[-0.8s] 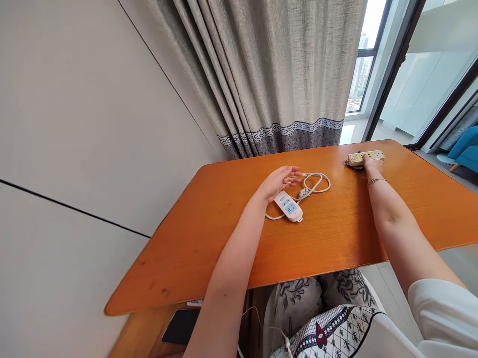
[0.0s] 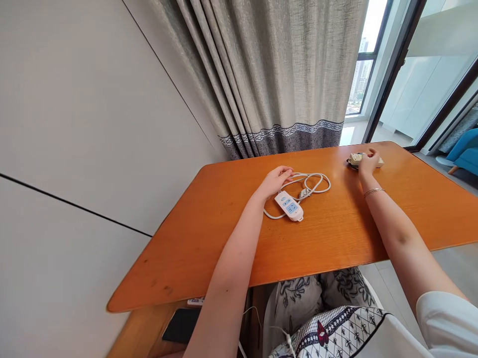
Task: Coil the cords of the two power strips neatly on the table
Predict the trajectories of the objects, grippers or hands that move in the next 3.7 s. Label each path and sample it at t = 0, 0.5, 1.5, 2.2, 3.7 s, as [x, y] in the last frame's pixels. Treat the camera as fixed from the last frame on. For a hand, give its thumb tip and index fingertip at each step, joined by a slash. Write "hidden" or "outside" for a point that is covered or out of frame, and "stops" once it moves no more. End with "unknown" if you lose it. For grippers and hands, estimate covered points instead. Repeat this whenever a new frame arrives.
white power strip with white cord: [289, 206] [289, 206] [288, 213] [274, 193] [275, 184]
left hand: [292, 171]/[293, 173] [291, 181]/[291, 181] [285, 189]/[284, 191] [252, 140]/[263, 152] [278, 149]/[278, 156]

